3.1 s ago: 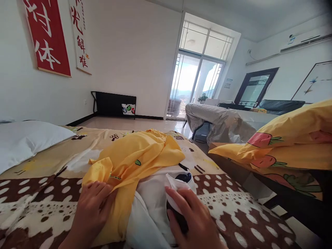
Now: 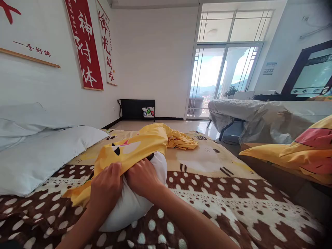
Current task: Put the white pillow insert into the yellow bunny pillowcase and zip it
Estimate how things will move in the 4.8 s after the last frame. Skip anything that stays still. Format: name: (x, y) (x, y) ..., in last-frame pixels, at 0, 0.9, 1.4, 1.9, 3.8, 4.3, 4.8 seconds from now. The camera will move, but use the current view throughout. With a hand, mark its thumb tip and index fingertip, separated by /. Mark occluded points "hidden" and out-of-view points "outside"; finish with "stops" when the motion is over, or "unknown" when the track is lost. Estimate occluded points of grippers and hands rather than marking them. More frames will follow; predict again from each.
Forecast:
yellow bunny pillowcase: (130, 151) (103, 149) (115, 100) (169, 135) (164, 186) (154, 120) (172, 134)
white pillow insert: (132, 197) (149, 150) hidden hidden hidden (129, 164) (158, 179)
left hand: (117, 167)/(121, 169) (132, 161)/(135, 170) (146, 112)/(146, 134) (127, 139)/(129, 138) (122, 173)/(128, 140) unknown
right hand: (126, 171)/(125, 173) (124, 163)/(121, 148) unknown

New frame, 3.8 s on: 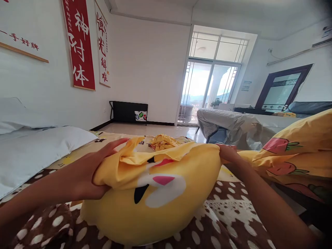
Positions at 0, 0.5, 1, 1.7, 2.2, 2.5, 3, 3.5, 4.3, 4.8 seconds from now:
yellow bunny pillowcase: (153, 190) (147, 125) (163, 139) (161, 174) (157, 159) (157, 155) (158, 194) (157, 135) (153, 169) (160, 170)
white pillow insert: hidden (119, 168) (148, 182) (154, 149) (148, 128) (149, 128) (151, 117) (153, 106) (151, 154) (149, 146)
right hand: (218, 150)/(214, 151) (236, 109)/(234, 110) (252, 107)/(251, 104) (170, 157)/(169, 155) (184, 128)/(189, 135) (186, 127)/(192, 133) (189, 145)/(194, 147) (196, 119)/(196, 124) (172, 168)/(176, 170) (175, 148)/(173, 150)

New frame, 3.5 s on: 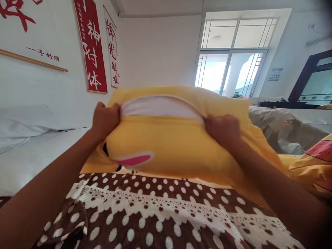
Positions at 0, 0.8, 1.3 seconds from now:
yellow bunny pillowcase: (166, 138) (163, 174) (170, 176)
white pillow insert: (161, 108) (161, 158) (158, 150)
right hand: (211, 120)/(211, 125) (184, 175)/(189, 176) (187, 152)/(184, 155)

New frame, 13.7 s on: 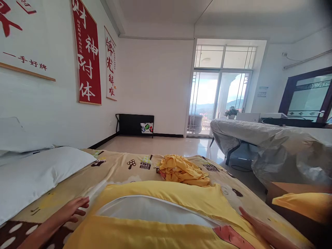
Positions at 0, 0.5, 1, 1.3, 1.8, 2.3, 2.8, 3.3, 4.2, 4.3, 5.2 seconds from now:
yellow bunny pillowcase: (163, 221) (166, 206) (159, 220) (172, 201) (181, 215) (176, 192) (165, 185) (161, 186) (171, 196) (169, 196) (170, 190)
white pillow insert: (153, 212) (142, 225) outside outside hidden hidden hidden hidden hidden hidden hidden
left hand: (91, 200)/(89, 205) (105, 179)/(106, 185) (54, 161)/(61, 151) (55, 162)/(63, 148) (92, 173)/(93, 172) unknown

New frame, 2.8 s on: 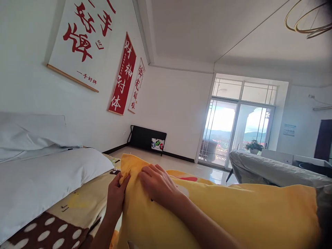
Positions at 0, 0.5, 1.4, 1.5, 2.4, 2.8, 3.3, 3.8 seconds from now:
yellow bunny pillowcase: (207, 216) (207, 215) (221, 231) (222, 230) (216, 223) (229, 230) (227, 226) (231, 231)
left hand: (132, 175)/(128, 177) (126, 176)/(123, 185) unknown
right hand: (145, 180)/(141, 182) (133, 186)/(133, 184) (126, 206)/(128, 201) (141, 192)/(133, 185) (139, 194)/(141, 192) (139, 216)/(134, 203) (155, 184)/(154, 184) (141, 183)/(143, 183)

